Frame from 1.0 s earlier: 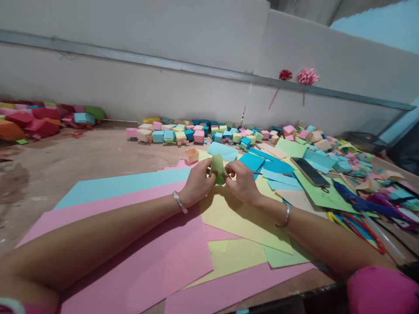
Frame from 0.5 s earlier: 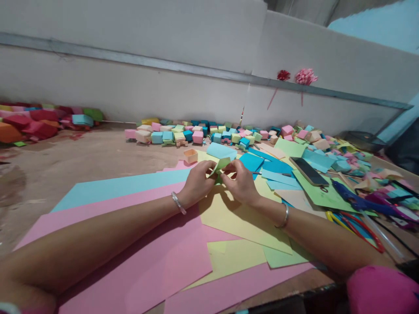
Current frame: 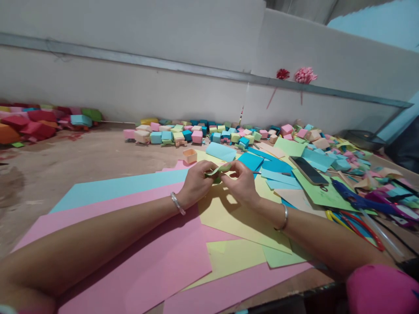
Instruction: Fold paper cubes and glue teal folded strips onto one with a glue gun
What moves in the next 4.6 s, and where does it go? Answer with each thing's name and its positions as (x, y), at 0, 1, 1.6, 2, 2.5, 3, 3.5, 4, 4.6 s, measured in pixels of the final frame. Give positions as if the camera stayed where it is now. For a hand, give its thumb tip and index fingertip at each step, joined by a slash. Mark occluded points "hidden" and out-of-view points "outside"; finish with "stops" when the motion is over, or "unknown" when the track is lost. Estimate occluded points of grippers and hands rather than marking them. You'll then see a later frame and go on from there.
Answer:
small green folded paper box: (219, 172) (225, 169) (227, 170) (225, 172) stops
left hand: (211, 177)/(217, 176) (219, 176)/(224, 171) (224, 170)/(221, 171) (222, 167)/(226, 168) (222, 168)/(226, 169) (223, 168)/(227, 168) (225, 174)/(228, 168) (224, 170)/(230, 166) (223, 169)/(230, 167)
right hand: (221, 174)/(223, 171) (226, 174)/(224, 168) (224, 173)/(222, 169) (226, 168)/(224, 168) (227, 165)/(232, 171) (230, 166)/(229, 168) (235, 167)/(230, 168) (237, 163)/(232, 164) (236, 170)/(234, 171)

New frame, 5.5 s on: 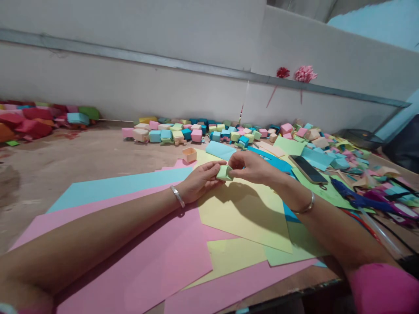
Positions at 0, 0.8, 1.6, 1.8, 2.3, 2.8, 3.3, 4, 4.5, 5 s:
small green folded paper box: (225, 173) (223, 170) (221, 166) (218, 166) (217, 170) (220, 170) (222, 179) (223, 179) (224, 181) (221, 178)
left hand: (223, 165)/(228, 165) (228, 173)/(226, 166) (215, 174)/(221, 156) (216, 174)/(215, 156) (216, 181)/(220, 168) (216, 181)/(221, 177) (225, 170)/(228, 173) (227, 173)/(228, 182) (227, 174)/(233, 179) (226, 169)/(225, 182)
right hand: (233, 173)/(231, 172) (233, 172)/(237, 180) (227, 171)/(230, 179) (223, 172)/(228, 179) (220, 176)/(227, 181) (225, 175)/(226, 180) (227, 179)/(229, 184) (228, 176)/(227, 180) (228, 181)/(225, 184) (223, 179)/(227, 182)

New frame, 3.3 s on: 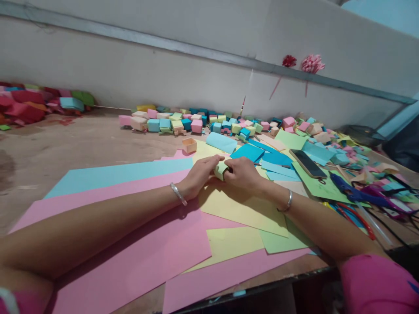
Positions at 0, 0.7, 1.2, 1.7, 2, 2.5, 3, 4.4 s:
small green folded paper box: (221, 170) (223, 170) (224, 172) (221, 169) (217, 158) (215, 158) (217, 159) (211, 160)
left hand: (224, 161)/(228, 165) (226, 164)/(227, 173) (227, 165)/(233, 170) (226, 159)/(224, 173) (214, 155)/(219, 156) (215, 151)/(217, 153) (218, 163)/(222, 156) (208, 161)/(215, 157)
right hand: (226, 170)/(228, 175) (228, 168)/(226, 171) (228, 173)/(224, 176) (222, 171)/(227, 174) (231, 151)/(225, 147) (222, 161)/(226, 165) (226, 160)/(227, 168) (220, 167)/(214, 162)

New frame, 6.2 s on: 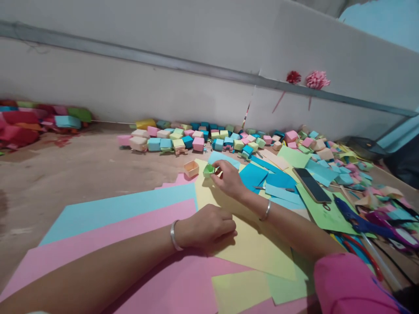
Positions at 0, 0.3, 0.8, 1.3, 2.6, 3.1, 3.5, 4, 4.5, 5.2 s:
small green folded paper box: (209, 170) (206, 173) (206, 173) (206, 177) (212, 186) (212, 186) (209, 185) (210, 178) (205, 182) (209, 171)
left hand: (234, 235)/(224, 237) (233, 232)/(224, 235) (234, 223)/(226, 229) (208, 179)/(209, 175) (209, 182)/(210, 185) (209, 181)/(209, 186) (207, 179)/(205, 185) (204, 176)/(204, 178) (198, 178)/(200, 178) (217, 198)/(217, 202)
right hand: (214, 176)/(212, 170) (215, 175)/(209, 169) (239, 159)/(234, 159) (214, 175)/(210, 176) (217, 181)/(215, 184) (215, 180)/(214, 184) (212, 181)/(209, 183) (207, 189)/(205, 170) (210, 191)/(199, 173) (211, 176)/(207, 165)

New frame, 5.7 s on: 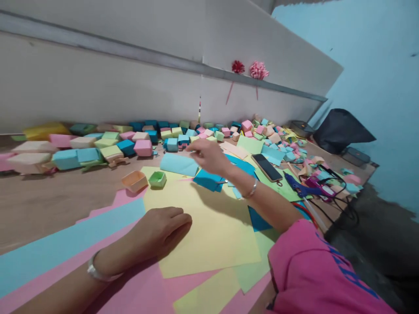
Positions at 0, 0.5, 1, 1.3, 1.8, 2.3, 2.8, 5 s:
folded teal paper sheet: (209, 179) (208, 176) (200, 184) (193, 198) (197, 213) (196, 226) (190, 223) (99, 235)
slim metal craft knife: (224, 185) (224, 185) (224, 185) (224, 185) (224, 185) (224, 185) (224, 185) (173, 193)
right hand: (195, 155)/(187, 156) (221, 168)/(223, 165) (222, 186)/(226, 181) (219, 194)/(218, 188) (216, 200)/(221, 202) (215, 201)/(214, 203) (213, 230)/(225, 226) (190, 184)/(184, 184)

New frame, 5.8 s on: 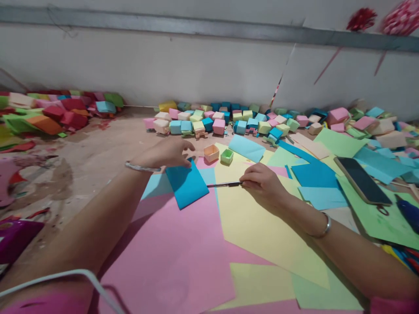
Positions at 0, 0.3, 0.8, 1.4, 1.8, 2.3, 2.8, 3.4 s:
folded teal paper sheet: (187, 183) (193, 191) (187, 182) (193, 183) stops
slim metal craft knife: (230, 184) (229, 185) (226, 189) (222, 196) (224, 199) (219, 201) (221, 202) (209, 207)
left hand: (192, 164)/(195, 151) (205, 183)/(210, 175) (199, 196)/(212, 184) (199, 198)/(212, 188) (199, 198)/(212, 188) (197, 198)/(211, 187) (195, 207)/(208, 193) (194, 208)/(208, 193)
right hand: (243, 181)/(240, 182) (242, 182)/(236, 183) (240, 185)/(234, 185) (234, 198)/(228, 198) (231, 197)/(245, 204) (225, 201)/(237, 206) (229, 203)/(239, 207) (214, 209)/(228, 214)

